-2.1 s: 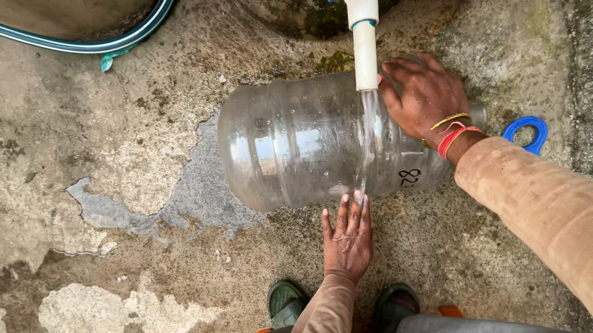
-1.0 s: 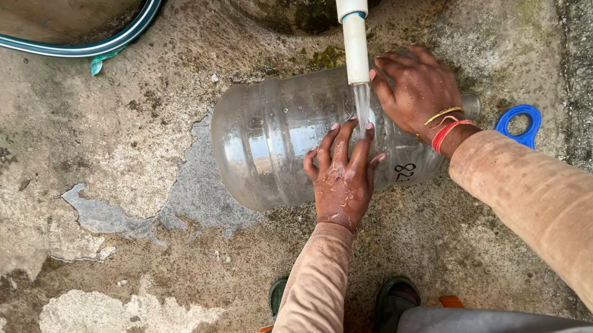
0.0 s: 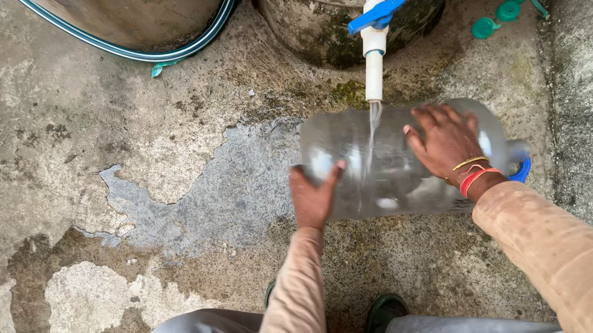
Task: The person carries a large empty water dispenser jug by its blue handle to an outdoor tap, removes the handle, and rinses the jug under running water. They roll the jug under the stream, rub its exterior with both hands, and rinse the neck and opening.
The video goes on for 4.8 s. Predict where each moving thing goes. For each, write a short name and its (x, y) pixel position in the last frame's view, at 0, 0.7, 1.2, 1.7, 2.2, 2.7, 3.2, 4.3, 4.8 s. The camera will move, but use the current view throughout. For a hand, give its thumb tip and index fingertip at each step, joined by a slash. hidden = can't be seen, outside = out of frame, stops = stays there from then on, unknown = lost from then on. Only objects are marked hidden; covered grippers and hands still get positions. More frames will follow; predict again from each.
large clear plastic water jug: (408, 159) (423, 167) (420, 150) (422, 166) (422, 154) (420, 147) (422, 166) (422, 177) (423, 172)
left hand: (344, 160)/(308, 164) (379, 125)/(358, 120) (396, 182)/(390, 147) (402, 127)/(388, 125) (401, 174)/(389, 144) (381, 185)/(369, 155) (369, 171)/(327, 163) (387, 181)/(360, 170) (352, 169)/(363, 164)
right hand: (393, 130)/(401, 106) (402, 141)/(405, 113) (402, 123)/(399, 107) (406, 143)/(404, 117) (401, 121)/(398, 102) (396, 114)/(393, 100) (388, 132)/(391, 109) (397, 146)/(412, 128) (410, 149)/(420, 134)

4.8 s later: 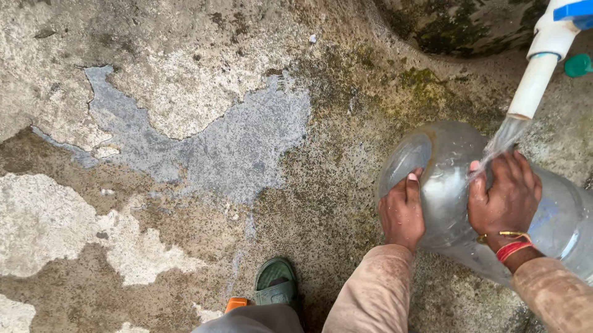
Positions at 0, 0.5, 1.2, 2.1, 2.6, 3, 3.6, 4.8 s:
large clear plastic water jug: (486, 202) (488, 200) (486, 202) (489, 230) (477, 215) (481, 205) (489, 182) (463, 197)
left hand: (413, 173)/(419, 169) (431, 173)/(426, 161) (436, 180)/(426, 160) (476, 161)/(477, 151) (449, 196)/(420, 169) (471, 226)/(407, 172) (435, 148)/(399, 133) (476, 178)/(454, 145)
right hand: (475, 170)/(490, 158) (481, 163)/(492, 148) (481, 159)/(492, 145) (452, 216)/(475, 192) (472, 185)/(484, 166) (470, 157)/(486, 137) (487, 138)/(524, 123) (500, 152)/(504, 141)

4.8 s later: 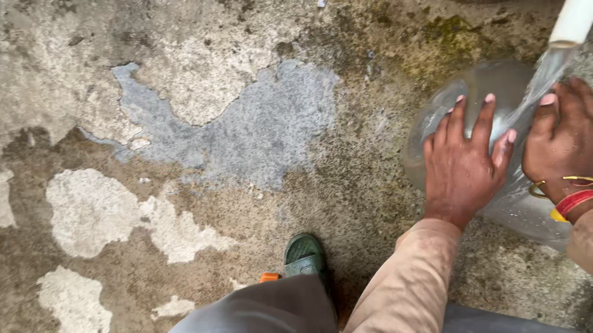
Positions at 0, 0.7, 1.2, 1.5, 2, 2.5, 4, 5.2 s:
large clear plastic water jug: (505, 153) (525, 156) (532, 186) (530, 187) (557, 189) (413, 155) (376, 132) (402, 102)
left hand: (519, 127)/(490, 92) (428, 142)/(409, 125) (448, 98)/(435, 107) (503, 117)/(449, 100) (464, 109)/(414, 93) (356, 51)/(300, 61) (438, 162)/(436, 98) (420, 118)/(410, 63)
right hand: (552, 95)/(558, 82) (539, 125)/(550, 105) (513, 170)/(534, 148) (509, 166)/(529, 144) (535, 118)/(576, 68) (577, 83)/(576, 100) (483, 188)/(494, 173) (475, 193)/(456, 198)

